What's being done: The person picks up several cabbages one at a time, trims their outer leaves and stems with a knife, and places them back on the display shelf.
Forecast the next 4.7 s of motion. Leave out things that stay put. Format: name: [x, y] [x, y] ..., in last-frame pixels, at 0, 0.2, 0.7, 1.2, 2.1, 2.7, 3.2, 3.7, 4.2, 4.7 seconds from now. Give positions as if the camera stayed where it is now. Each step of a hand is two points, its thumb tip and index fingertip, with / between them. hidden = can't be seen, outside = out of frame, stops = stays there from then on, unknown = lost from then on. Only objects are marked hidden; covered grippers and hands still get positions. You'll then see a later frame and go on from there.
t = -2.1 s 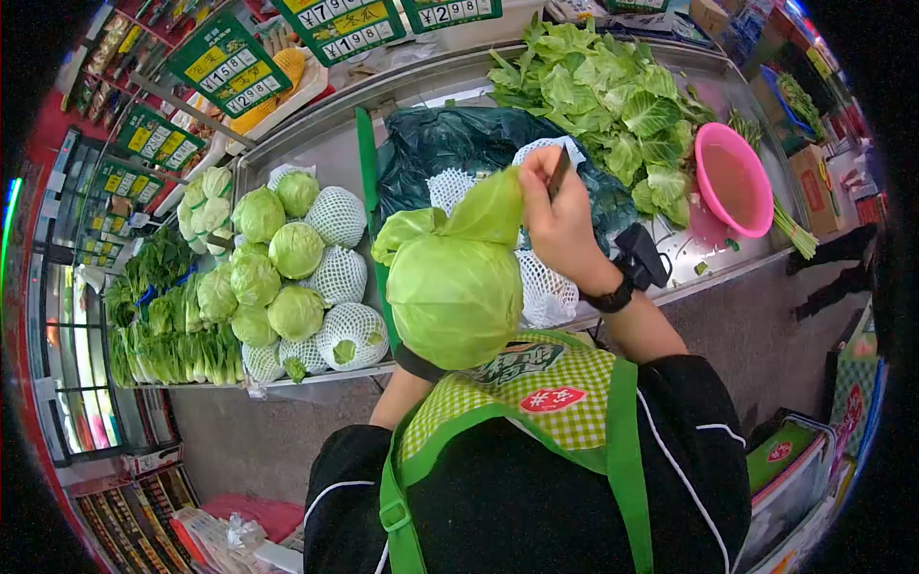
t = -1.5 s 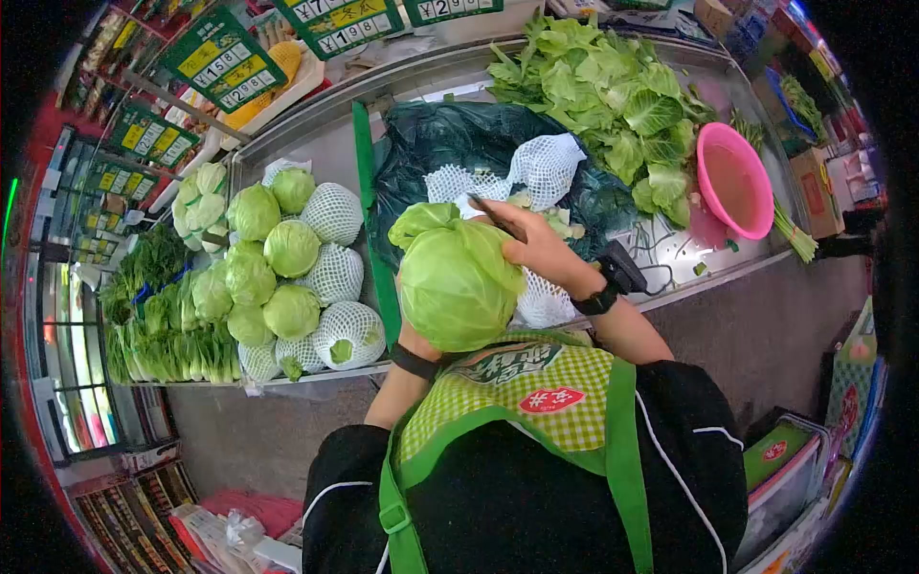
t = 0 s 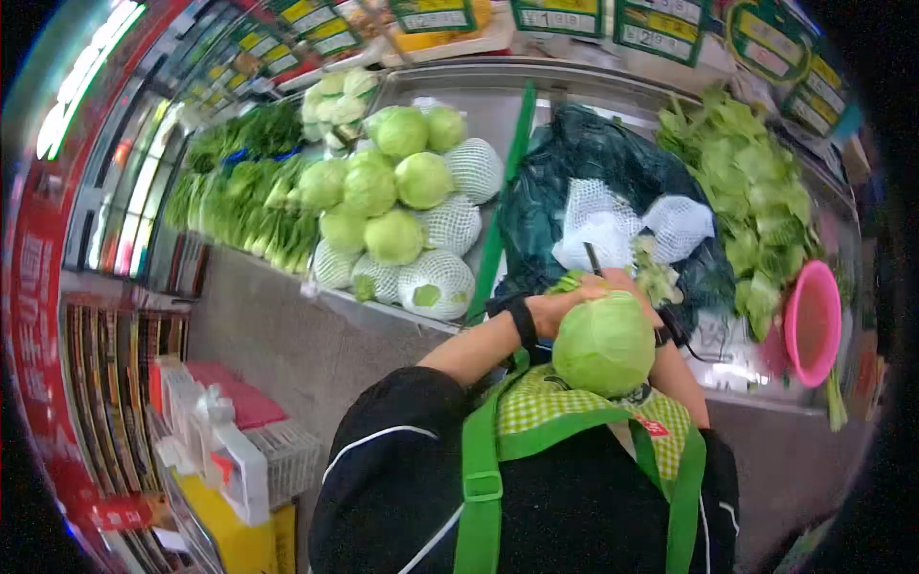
round green cabbage: [603, 344] [596, 335] [562, 262] [632, 216] [606, 272] [595, 239] [590, 246] [590, 246] [573, 257] [592, 262]
small dark knife: [593, 261] [608, 256] [651, 241] [706, 222] [730, 246] [714, 260] [700, 271] [679, 305] [710, 252] [751, 289]
outer cabbage leaf: [569, 283] [606, 257] hidden hidden hidden hidden hidden hidden hidden hidden
outer cabbage leaf: hidden hidden hidden hidden [666, 253] hidden hidden hidden [655, 268] [718, 293]
left hand: [608, 288]/[624, 310] [589, 279]/[614, 302] [552, 258]/[587, 249] [576, 219]/[643, 215] [539, 267]/[593, 228] [524, 239]/[587, 215] [522, 262]/[568, 213] [533, 275]/[558, 217] [581, 287]/[581, 243] [528, 233]/[581, 208]
right hand: [585, 289]/[591, 292] [608, 257]/[619, 258] [803, 230]/[792, 247] [686, 228]/[686, 193] [701, 249]/[695, 256] [670, 275]/[680, 264] [670, 272]/[677, 273] [665, 288]/[678, 281] [689, 259]/[684, 264] [693, 280]/[718, 265]

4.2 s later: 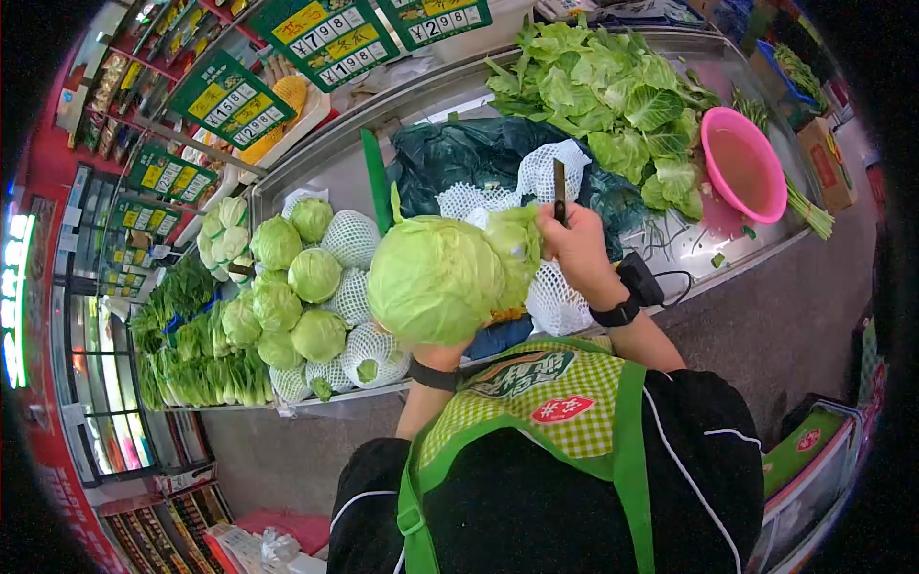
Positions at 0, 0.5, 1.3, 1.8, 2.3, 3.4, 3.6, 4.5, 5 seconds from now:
round green cabbage: [435, 281] [443, 280] [444, 315] [446, 293] [447, 274] [455, 282] [450, 281] [461, 266] [465, 286]
small dark knife: [559, 192] [591, 212] hidden hidden [580, 175] hidden hidden [502, 263] [503, 275]
outer cabbage leaf: [513, 244] [553, 242] [660, 155] hidden hidden hidden hidden hidden hidden
outer cabbage leaf: hidden hidden [387, 259] [465, 222] [529, 195] [525, 194] [607, 106] hidden hidden
left hand: [450, 305]/[442, 262] [362, 298]/[415, 237] [416, 319]/[467, 251] unknown
right hand: [540, 215]/[540, 221] [518, 248]/[535, 217] [655, 141]/[656, 135] [512, 220]/[475, 206] [567, 185]/[564, 190] [531, 230]/[520, 223] [602, 183]/[598, 134] [512, 269]/[501, 231] [550, 198]/[544, 176]

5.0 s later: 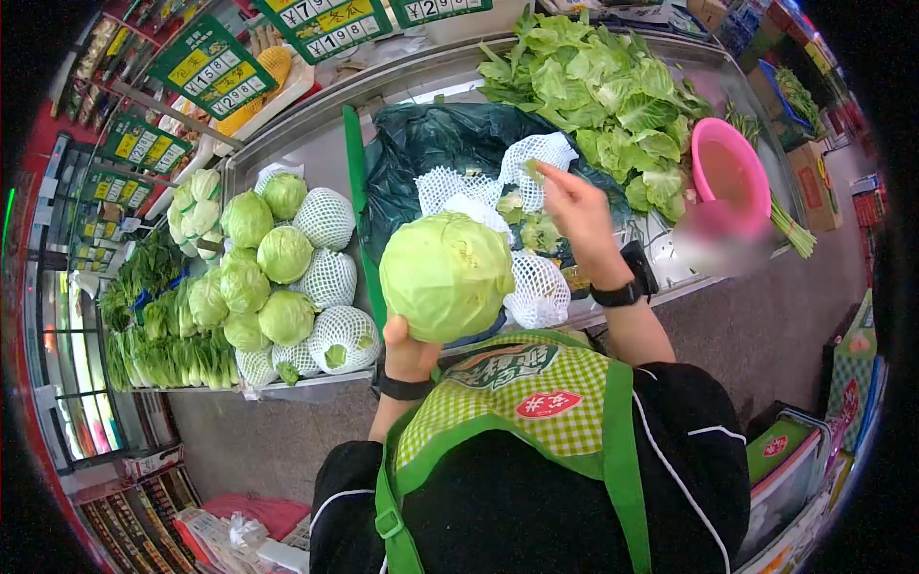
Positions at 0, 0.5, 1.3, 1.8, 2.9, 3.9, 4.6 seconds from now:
round green cabbage: [445, 277] [440, 279] [455, 289] [441, 282] [430, 267] [457, 309] [469, 329]
small dark knife: [491, 270] [491, 282] [494, 266] [495, 256] [518, 248] hidden [488, 314]
cabbage stem end: hidden hidden hidden hidden hidden [469, 283] [487, 295]
left hand: [399, 320]/[415, 264] [393, 316]/[410, 259] [418, 338]/[411, 259] [399, 325]/[403, 263] [368, 287]/[415, 245] [436, 325]/[421, 264] [468, 338]/[448, 287]
right hand: [541, 192]/[536, 168] [506, 287]/[482, 240] [535, 231]/[508, 214] [515, 264]/[496, 230] [512, 259]/[508, 220] [506, 261]/[490, 263] [504, 320]/[514, 318]

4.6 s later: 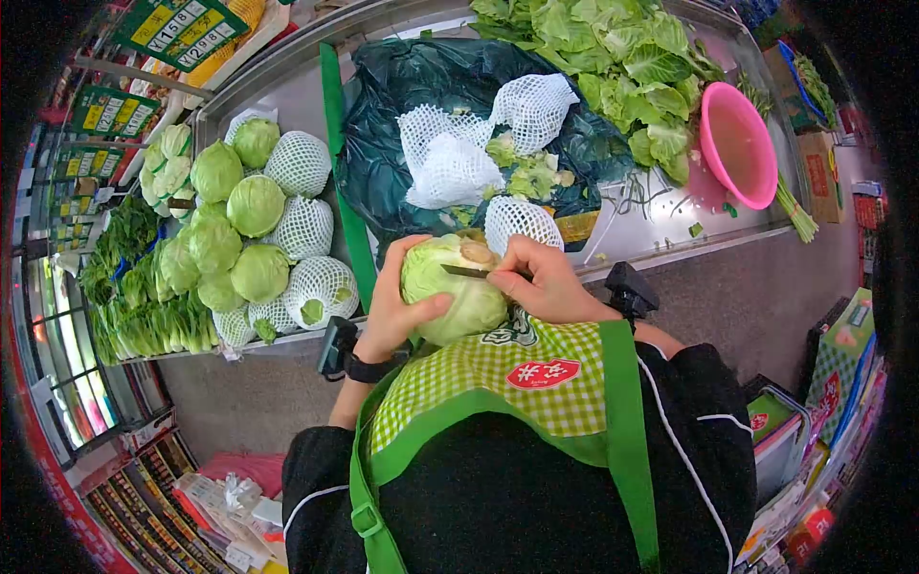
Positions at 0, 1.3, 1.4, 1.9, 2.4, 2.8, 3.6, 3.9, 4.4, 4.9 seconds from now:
round green cabbage: [454, 290] [451, 292] [453, 293] [458, 293] [457, 294] [454, 289] [460, 292] [455, 294] [374, 224] [325, 94]
small dark knife: [475, 273] [492, 281] [486, 277] [488, 225] [513, 173] [485, 252] [487, 278] [537, 236] [431, 201] hidden
cabbage stem end: [475, 251] [471, 254] [473, 254] [479, 232] hidden hidden hidden hidden hidden hidden
left hand: [452, 301]/[430, 240] [452, 307]/[421, 247] [453, 306]/[419, 248] [462, 315]/[427, 247] [459, 322]/[424, 249] [458, 304]/[417, 247] [466, 315]/[427, 246] [464, 321]/[425, 248] [301, 233]/[349, 209] [273, 249]/[257, 242]
right hand: [493, 279]/[506, 277] [512, 281]/[524, 282] [503, 287]/[515, 288] [494, 243]/[495, 219] [485, 193]/[491, 200] [502, 264]/[505, 259] [509, 288]/[518, 284] [521, 249]/[528, 242] [410, 258]/[390, 153] [345, 65]/[340, 86]

